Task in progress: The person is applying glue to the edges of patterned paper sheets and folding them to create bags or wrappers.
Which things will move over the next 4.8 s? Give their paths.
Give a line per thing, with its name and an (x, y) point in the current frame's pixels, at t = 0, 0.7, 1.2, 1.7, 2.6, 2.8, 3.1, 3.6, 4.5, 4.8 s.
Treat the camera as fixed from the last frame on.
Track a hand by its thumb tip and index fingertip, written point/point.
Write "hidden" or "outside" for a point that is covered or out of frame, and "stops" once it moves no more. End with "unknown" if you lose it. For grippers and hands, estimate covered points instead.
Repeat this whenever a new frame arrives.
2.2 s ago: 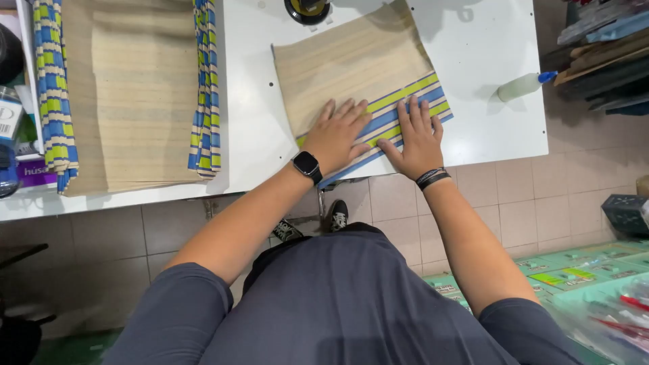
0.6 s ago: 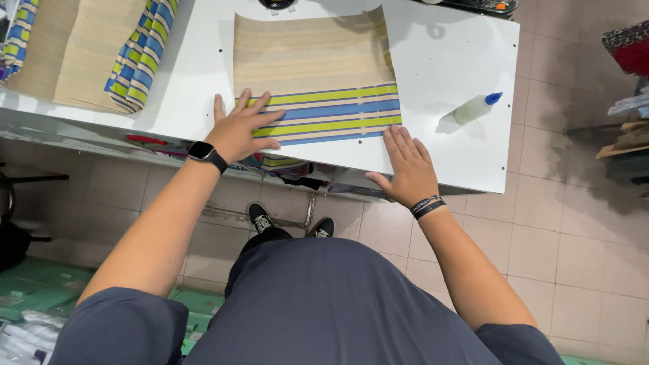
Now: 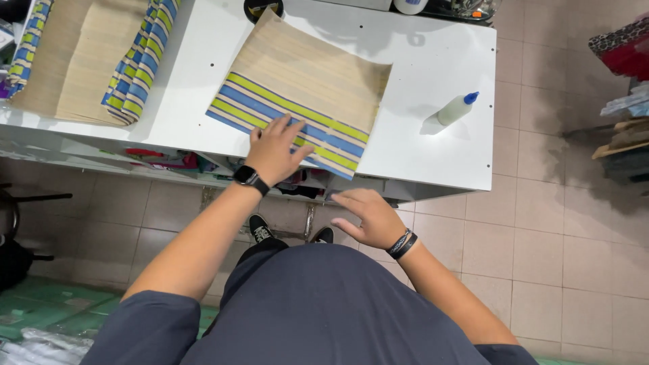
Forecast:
striped paper sheet: (302, 96) (343, 132) (347, 110) (347, 97) (346, 81) (351, 76) (349, 78) (353, 81) (332, 80) (331, 79)
left hand: (312, 146)/(305, 125) (330, 153)/(314, 138) (335, 133)/(341, 80) (343, 96)/(350, 45) (354, 112)/(353, 80) (351, 139)/(356, 77) (364, 145)/(355, 79) (364, 149)/(368, 146) (328, 109)/(338, 83) (332, 106)/(338, 68)
right hand: (333, 222)/(330, 196) (397, 186)/(396, 188) (389, 123)/(396, 119) (394, 75)/(393, 63) (388, 81)/(393, 56) (395, 78)/(387, 56) (405, 84)/(398, 59) (406, 92)/(413, 68) (330, 107)/(346, 77) (328, 109)/(342, 78)

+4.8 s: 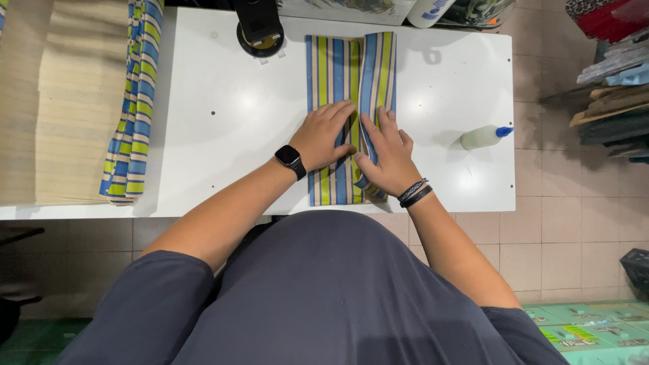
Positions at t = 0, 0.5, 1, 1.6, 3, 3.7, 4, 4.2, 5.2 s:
left hand: (354, 146)/(357, 104) (353, 110)/(356, 73) (353, 97)/(365, 76) (366, 125)/(360, 75) (362, 144)/(359, 75) (362, 149)/(359, 76) (360, 152)/(357, 75) (361, 155)/(356, 79) (360, 197)/(356, 133)
right hand: (355, 155)/(363, 115) (356, 160)/(361, 120) (353, 164)/(359, 126) (346, 169)/(357, 131) (356, 173)/(366, 142) (353, 174)/(365, 143) (351, 181)/(363, 148) (357, 193)/(359, 160) (358, 195)/(357, 161)

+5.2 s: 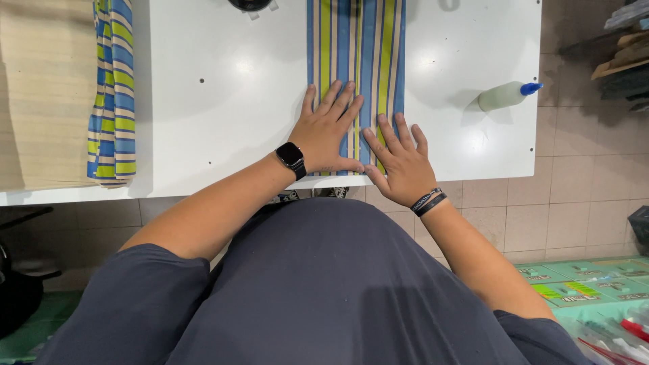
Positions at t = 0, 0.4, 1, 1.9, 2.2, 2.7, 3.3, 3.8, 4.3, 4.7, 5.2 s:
striped paper sheet: (356, 79) (374, 77) (358, 67) (357, 67) (354, 66) (350, 69) (341, 116) (346, 115) (344, 118) (347, 114) (337, 123)
left hand: (368, 169)/(362, 99) (358, 167)/(376, 112) (340, 161)/(344, 157) (352, 161)/(364, 143) (352, 160)/(366, 145) (348, 162)/(362, 147) (303, 144)/(303, 123) (309, 151)/(293, 100) (333, 151)/(330, 85) (322, 139)/(284, 67) (302, 138)/(251, 89)
right hand: (365, 167)/(364, 130) (384, 199)/(379, 159) (353, 194)/(350, 154) (407, 123)/(389, 101) (412, 87)/(407, 61) (422, 32)/outside (299, 152)/(302, 104) (368, 133)/(400, 91) (339, 114)/(356, 79) (370, 107)/(403, 67) (416, 128)/(433, 99)

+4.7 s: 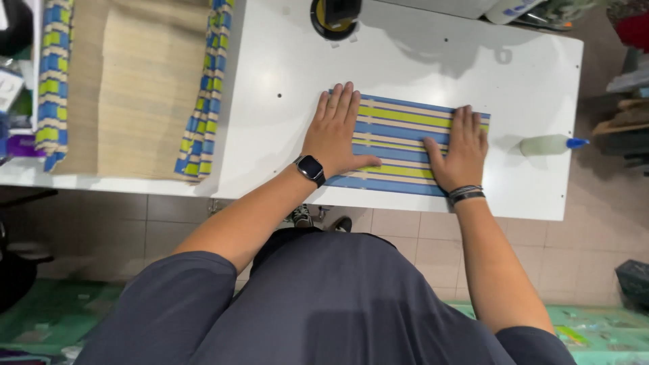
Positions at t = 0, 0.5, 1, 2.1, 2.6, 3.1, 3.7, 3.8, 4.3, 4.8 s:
striped paper sheet: (404, 144) (398, 152) (418, 184) (402, 162) (404, 278) (429, 281) (422, 202) (414, 197) hidden hidden
striped paper sheet: (132, 81) (132, 81) (132, 81) (132, 81) (132, 81) (126, 40) (122, 48) (119, 55) (124, 31) (125, 20)
left hand: (382, 165)/(356, 95) (363, 162)/(322, 111) (391, 258)/(347, 229) unknown
right hand: (423, 140)/(458, 109) (470, 166)/(487, 142) (410, 256)/(407, 240) (394, 230)/(397, 216) (408, 334)/(408, 329) (424, 311)/(423, 304) (420, 219)/(421, 217) (412, 206)/(411, 205) (375, 192)/(388, 179) (379, 204)/(393, 194)

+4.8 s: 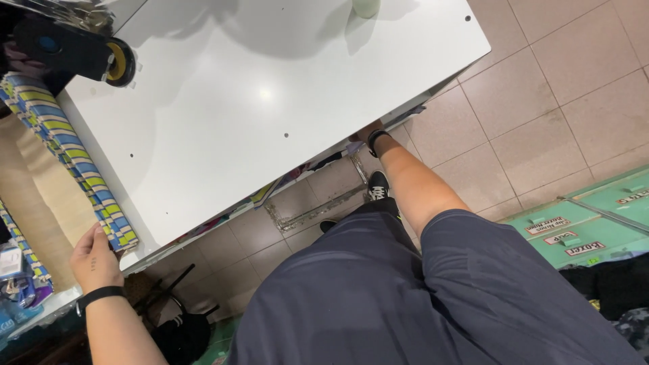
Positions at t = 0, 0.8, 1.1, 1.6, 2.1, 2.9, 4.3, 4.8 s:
striped paper sheet: (41, 182) (57, 207) (54, 213) (47, 215) (37, 225) outside (239, 84) (243, 88)
glue bottle with blue cap: (366, 6) (366, 6) (366, 6) (366, 6) (366, 6) (366, 6) outside outside
left hand: (101, 229)/(103, 222) (118, 215)/(113, 207) (117, 216)/(108, 209) (90, 214)/(102, 211) (68, 226)/(66, 218) (52, 213)/(49, 220) (305, 29)/outside (317, 35)/outside
right hand: (359, 155)/(375, 134) (383, 189)/(393, 180) (355, 206)/(366, 199) (314, 231)/(325, 222) (309, 242)/(318, 231) (230, 214)/(240, 202) outside outside

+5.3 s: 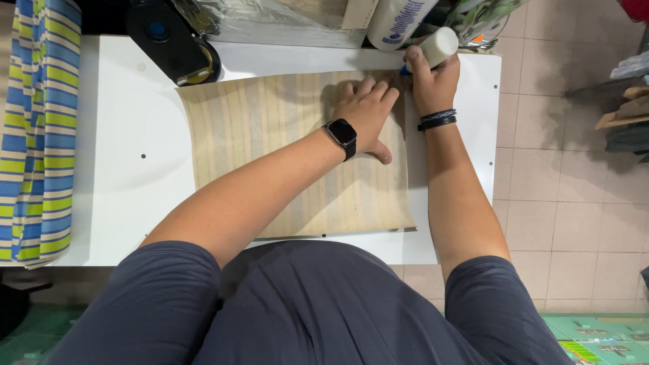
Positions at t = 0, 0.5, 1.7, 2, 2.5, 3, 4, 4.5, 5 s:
striped paper sheet: (301, 155) (295, 152) (294, 151) (290, 163) (289, 163) (290, 167) (322, 188) (333, 167) (334, 168)
glue bottle with blue cap: (432, 51) (431, 91) (445, 212) (448, 148) (425, 72) (454, 100) (505, 180) (449, 76) (437, 51)
left hand: (387, 164)/(388, 105) (385, 164)/(392, 88) (384, 171)/(388, 92) (380, 189)/(389, 108) (376, 193)/(381, 114) (380, 193)/(387, 110) (393, 198)/(386, 134) (402, 158)/(391, 116) (401, 158)/(389, 99)
right hand: (411, 45)/(412, 57) (412, 82)/(412, 92) (442, 195)/(427, 200) (438, 131)/(428, 138) (407, 63)/(409, 69) (453, 80)/(438, 91) (516, 166)/(495, 155) (434, 65)/(435, 71) (423, 45)/(430, 46)

